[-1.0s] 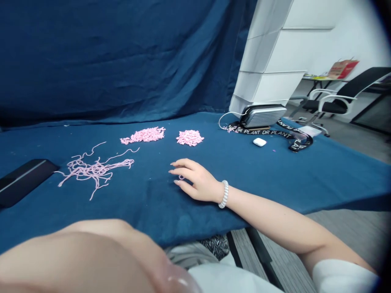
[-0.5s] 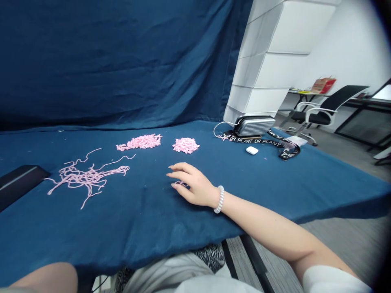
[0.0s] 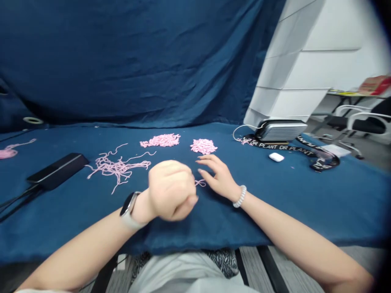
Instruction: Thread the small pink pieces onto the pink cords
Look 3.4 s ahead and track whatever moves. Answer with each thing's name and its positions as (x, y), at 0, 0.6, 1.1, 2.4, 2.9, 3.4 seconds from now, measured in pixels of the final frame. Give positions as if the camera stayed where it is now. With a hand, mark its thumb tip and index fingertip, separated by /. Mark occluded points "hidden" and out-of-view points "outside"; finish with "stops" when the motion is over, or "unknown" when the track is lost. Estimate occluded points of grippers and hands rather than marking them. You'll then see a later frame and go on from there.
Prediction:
pink cord: (200, 183) (194, 181) (192, 175) (189, 195) hidden hidden
left hand: (189, 189)/(183, 193) (190, 184)/(189, 184) (187, 172)/(186, 174) (198, 180)/(197, 178) (198, 182)/(201, 175) (225, 181)/(220, 161)
right hand: (199, 171)/(194, 163) (196, 183)/(200, 181) (196, 172)/(197, 175) (194, 177)/(192, 168) (178, 197)/(167, 175) (168, 213)/(156, 182)

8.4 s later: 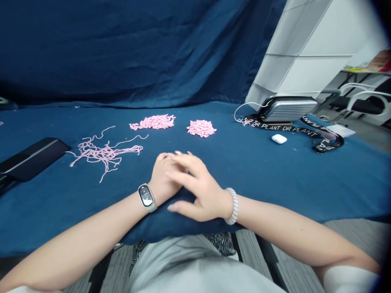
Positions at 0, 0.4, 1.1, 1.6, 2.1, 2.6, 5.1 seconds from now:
right hand: (172, 213)/(164, 174) (190, 158)/(188, 148) (193, 158)/(187, 150) (196, 149)/(190, 156) (189, 157)/(184, 156) (189, 160)/(186, 163) (184, 175)/(182, 152)

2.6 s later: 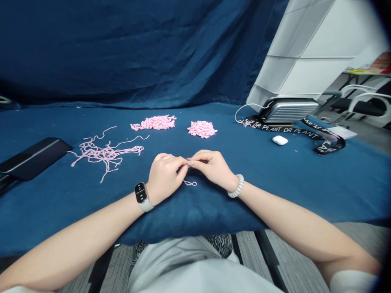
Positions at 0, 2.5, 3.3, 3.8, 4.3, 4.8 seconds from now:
left hand: (187, 165)/(187, 168) (187, 168)/(187, 169) (186, 170)/(186, 172) (187, 173)/(189, 171) (187, 167)/(185, 169) (188, 167)/(187, 170)
right hand: (190, 161)/(187, 164) (185, 176)/(183, 153) (183, 178)/(179, 164) (173, 197)/(168, 168) (189, 159)/(186, 155) (192, 161)/(184, 154)

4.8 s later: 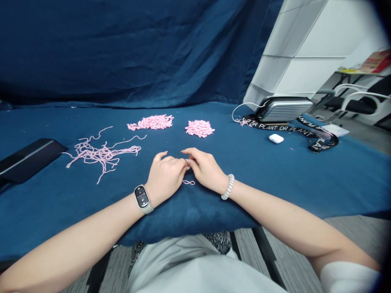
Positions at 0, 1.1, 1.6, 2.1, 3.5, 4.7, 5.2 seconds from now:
right hand: (189, 160)/(182, 153) (190, 160)/(182, 153) (166, 239)/(144, 203) (172, 197)/(165, 167) (191, 158)/(185, 150) (164, 228)/(151, 190) (191, 151)/(189, 161)

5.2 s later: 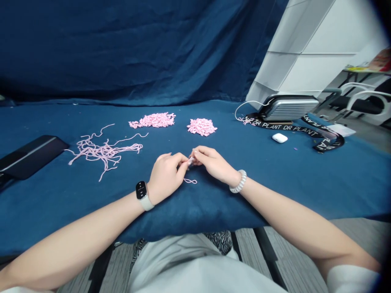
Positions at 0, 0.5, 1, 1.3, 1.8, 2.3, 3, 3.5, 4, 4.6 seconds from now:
pink cord: (189, 181) (190, 181) (190, 180) (192, 162) (202, 164) (198, 158) (186, 161) (190, 165) (197, 171) (187, 157)
left hand: (188, 163)/(189, 166) (189, 164)/(188, 168) (189, 165)/(187, 168) (190, 166)/(188, 168) (200, 182)/(198, 183) (197, 170)/(199, 166) (206, 188)/(209, 178) (193, 170)/(198, 167) (187, 165)/(195, 154) (187, 155)/(187, 149)
right hand: (194, 149)/(191, 160) (189, 157)/(193, 164) (189, 158)/(192, 166) (196, 148)/(201, 155) (200, 143)/(205, 149) (197, 148)/(201, 154) (170, 246)/(147, 204) (192, 154)/(183, 147) (191, 153)/(185, 149) (187, 161)/(190, 169)

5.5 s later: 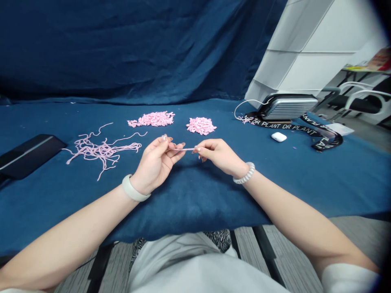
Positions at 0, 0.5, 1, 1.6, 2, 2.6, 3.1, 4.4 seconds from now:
pink cord: (186, 149) (189, 166) (196, 157) (191, 156) (190, 156) (190, 150) (192, 154) (194, 163)
left hand: (171, 139)/(171, 141) (194, 160)/(193, 166) (195, 162)/(192, 167) (190, 158)/(189, 163) (191, 158)/(189, 162) (192, 158)/(191, 163) (194, 161)/(192, 166) (190, 155)/(190, 162)
right hand: (194, 148)/(194, 154) (192, 156)/(197, 158) (200, 139)/(194, 150) (194, 149)/(190, 155) (192, 155)/(187, 155) (190, 153)/(189, 158) (192, 153)/(189, 157) (198, 147)/(192, 154)

